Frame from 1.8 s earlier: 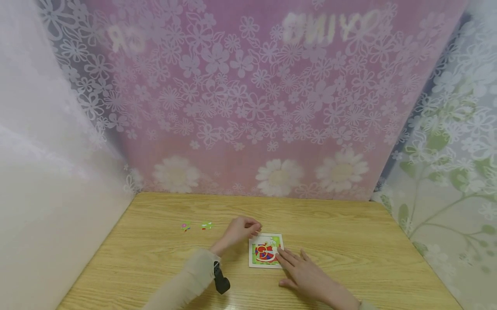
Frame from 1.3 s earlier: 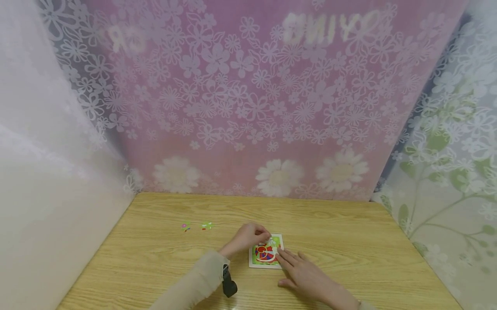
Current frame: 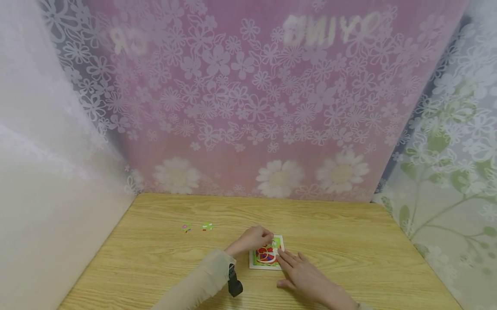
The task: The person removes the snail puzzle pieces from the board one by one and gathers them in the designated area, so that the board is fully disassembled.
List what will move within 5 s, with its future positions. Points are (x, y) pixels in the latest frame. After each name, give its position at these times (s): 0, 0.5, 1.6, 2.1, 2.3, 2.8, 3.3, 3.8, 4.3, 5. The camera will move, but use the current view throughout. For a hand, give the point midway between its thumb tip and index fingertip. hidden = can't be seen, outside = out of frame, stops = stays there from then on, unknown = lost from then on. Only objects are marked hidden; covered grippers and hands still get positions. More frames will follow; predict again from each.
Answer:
light green corner puzzle piece: (276, 242) (276, 241) (277, 237) (266, 228) (258, 226) (236, 219) (232, 224) stops
left hand: (279, 238) (278, 234) (280, 232) (269, 224) (261, 221) (240, 214) (237, 220) (237, 222) (237, 221) (239, 218)

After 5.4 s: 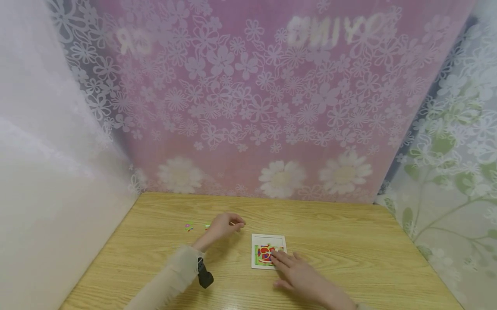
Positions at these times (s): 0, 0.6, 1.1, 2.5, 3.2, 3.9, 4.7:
red and green edge puzzle piece: (262, 251) (262, 251) (262, 251) (261, 250) (261, 249) (258, 240) (233, 237)
left hand: (250, 224) (262, 234) (264, 238) (268, 244) (268, 243) (261, 235) (237, 232)

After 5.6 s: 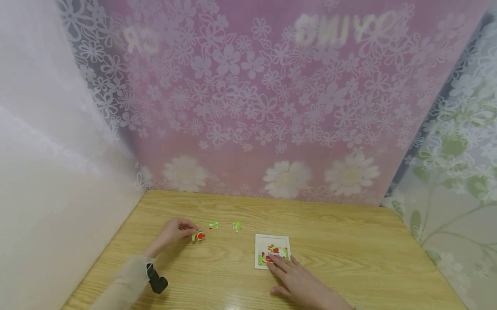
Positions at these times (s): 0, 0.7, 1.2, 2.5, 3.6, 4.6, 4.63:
left hand: (203, 231) (196, 235) (196, 234) (241, 217) (277, 233) (283, 240) (283, 240)
right hand: (274, 275) (273, 275) (273, 274) (286, 273) unknown

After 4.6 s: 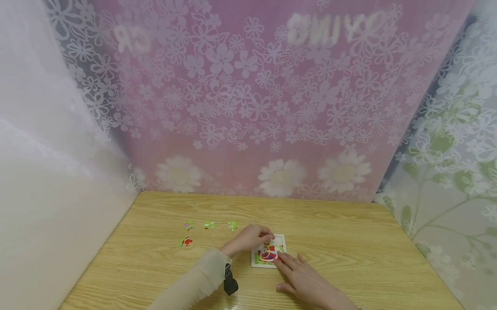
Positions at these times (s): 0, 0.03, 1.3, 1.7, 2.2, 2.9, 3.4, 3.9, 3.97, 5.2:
red multicolored striped puzzle piece: (268, 250) (268, 250) (268, 245) (263, 240) (247, 237) (215, 231) (207, 240) stops
left hand: (279, 238) (279, 238) (276, 236) (271, 231) (253, 227) (221, 222) (213, 230) (216, 236) (216, 236) (246, 217)

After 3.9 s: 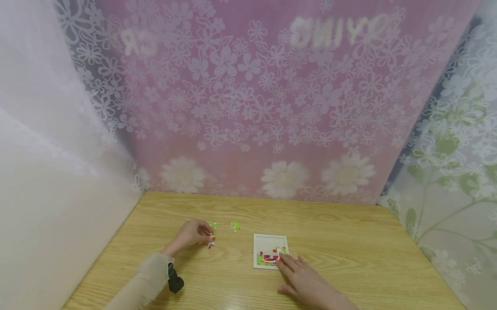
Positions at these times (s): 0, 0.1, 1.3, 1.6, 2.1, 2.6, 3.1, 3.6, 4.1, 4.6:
white, green and red puzzle piece: (279, 250) (279, 250) (279, 250) (279, 250) (279, 250) (279, 250) (279, 251) (280, 250) (279, 248) (271, 237)
left hand: (218, 236) (219, 236) (249, 218) (261, 221) (276, 232) (283, 241) (286, 241) (286, 244) (284, 243) (274, 232)

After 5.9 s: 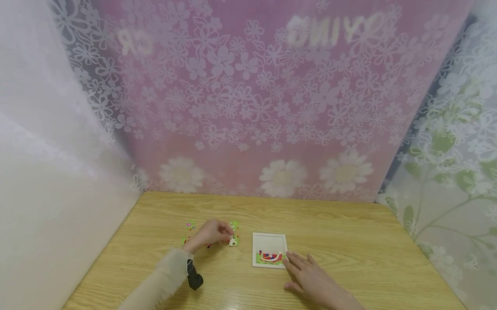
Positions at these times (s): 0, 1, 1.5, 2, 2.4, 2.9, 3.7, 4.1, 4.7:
left hand: (237, 236) (237, 223) (247, 228) (261, 236) (266, 239) (268, 244) stops
right hand: (289, 271) (289, 270) (288, 267) (279, 270) stops

